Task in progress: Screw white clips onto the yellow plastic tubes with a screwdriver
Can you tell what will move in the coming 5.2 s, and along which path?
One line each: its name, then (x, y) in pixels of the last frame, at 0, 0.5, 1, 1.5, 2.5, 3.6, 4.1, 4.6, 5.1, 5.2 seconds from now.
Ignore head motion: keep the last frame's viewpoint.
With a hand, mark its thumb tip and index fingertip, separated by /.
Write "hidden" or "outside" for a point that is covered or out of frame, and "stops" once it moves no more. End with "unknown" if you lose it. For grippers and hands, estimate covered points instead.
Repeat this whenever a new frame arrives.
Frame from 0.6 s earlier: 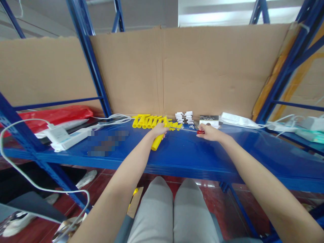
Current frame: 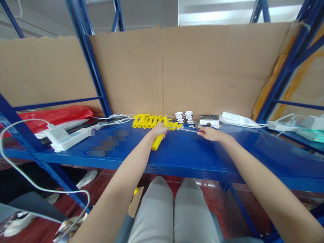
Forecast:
yellow T-shaped plastic tube: (159, 138) (159, 138) (159, 139) (159, 138) (159, 138) (168, 135) (174, 129) stops
left hand: (168, 130)/(168, 130) (168, 131)/(168, 130) (169, 130)/(167, 130) (168, 130)/(168, 130) (168, 130)/(168, 130) (178, 128)/(176, 128) (183, 124)/(184, 123) stops
right hand: (197, 133)/(200, 136) (198, 133)/(201, 135) (198, 134)/(199, 133) (198, 134)/(198, 132) (199, 133)/(200, 132) (185, 129)/(185, 128) (186, 122)/(185, 123) (187, 123)/(185, 124) stops

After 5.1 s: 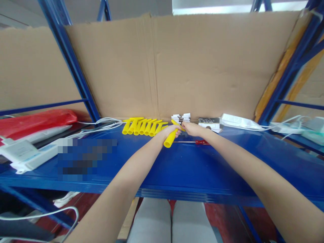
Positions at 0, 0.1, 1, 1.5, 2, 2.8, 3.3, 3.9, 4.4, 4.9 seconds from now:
yellow T-shaped plastic tube: (172, 136) (172, 136) (157, 137) (155, 140) (156, 141) (155, 142) (156, 147) (157, 149) (158, 149) (155, 143)
red-handled screwdriver: (193, 142) (193, 142) (193, 142) (193, 142) (193, 142) (195, 143) (203, 134) (201, 135) (201, 135) (196, 129)
left hand: (181, 130)/(181, 128) (181, 129)/(181, 128) (168, 127)/(168, 126) (165, 129)/(165, 127) (167, 130)/(165, 129) (161, 126)/(157, 122) (168, 134)/(164, 128) (171, 136)/(170, 131) (169, 135)/(169, 132) (162, 127)/(162, 120)
right hand: (185, 129)/(183, 129) (186, 128)/(183, 129) (188, 130)/(186, 130) (188, 131)/(185, 133) (189, 122)/(188, 125) (198, 147)/(199, 145) (205, 138)/(209, 137) (204, 140)/(208, 138) (204, 140)/(210, 139) (202, 133)/(202, 134)

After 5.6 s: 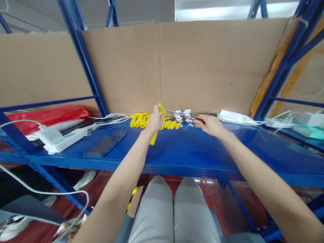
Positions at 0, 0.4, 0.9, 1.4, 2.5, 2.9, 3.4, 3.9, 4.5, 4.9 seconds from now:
red-handled screwdriver: (193, 118) (193, 121) (194, 123) (194, 124) stops
left hand: (162, 114)/(161, 110) (162, 118)/(163, 114) stops
right hand: (194, 121)/(195, 122) (195, 125)/(197, 125) (196, 125)/(197, 128) (195, 127)/(196, 130) (196, 125)/(196, 128) (195, 127)/(196, 128) stops

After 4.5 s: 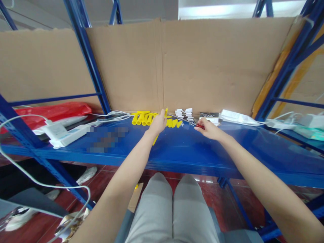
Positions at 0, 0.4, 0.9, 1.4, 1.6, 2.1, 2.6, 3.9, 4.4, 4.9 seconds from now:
yellow T-shaped plastic tube: (158, 132) (159, 132) (158, 132) (159, 132) (159, 133) (159, 133) (159, 134) (176, 124) (175, 123) (174, 121)
red-handled screwdriver: (195, 124) (195, 124) (195, 124) (194, 125) (195, 125) (196, 125) (201, 130) (207, 133) stops
left hand: (165, 118)/(165, 114) (165, 118)/(165, 114) (165, 118)/(166, 114) (164, 119)/(165, 115) (165, 119)/(166, 115) (166, 120)/(167, 115) (167, 123)/(169, 118) (182, 117)/(186, 119) unknown
right hand: (195, 127)/(196, 125) (195, 128)/(196, 127) (195, 127)/(196, 128) (195, 127)/(197, 130) (196, 128)/(199, 127) (197, 129)/(199, 127) (203, 134)/(204, 132) (183, 132)/(179, 130) (179, 130)/(177, 131) (182, 127)/(181, 128)

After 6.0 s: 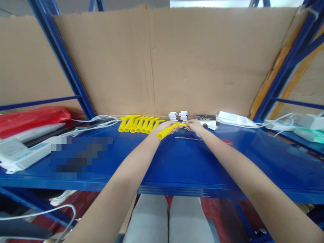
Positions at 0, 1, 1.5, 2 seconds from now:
yellow T-shaped plastic tube: (168, 130) (161, 128) (152, 131) (150, 131)
left hand: (176, 123)/(182, 124) (174, 128)/(181, 126) (167, 127)/(173, 124) (166, 128)/(172, 125)
right hand: (185, 123)/(183, 124) (182, 124)/(184, 126) (195, 118)/(199, 120) unknown

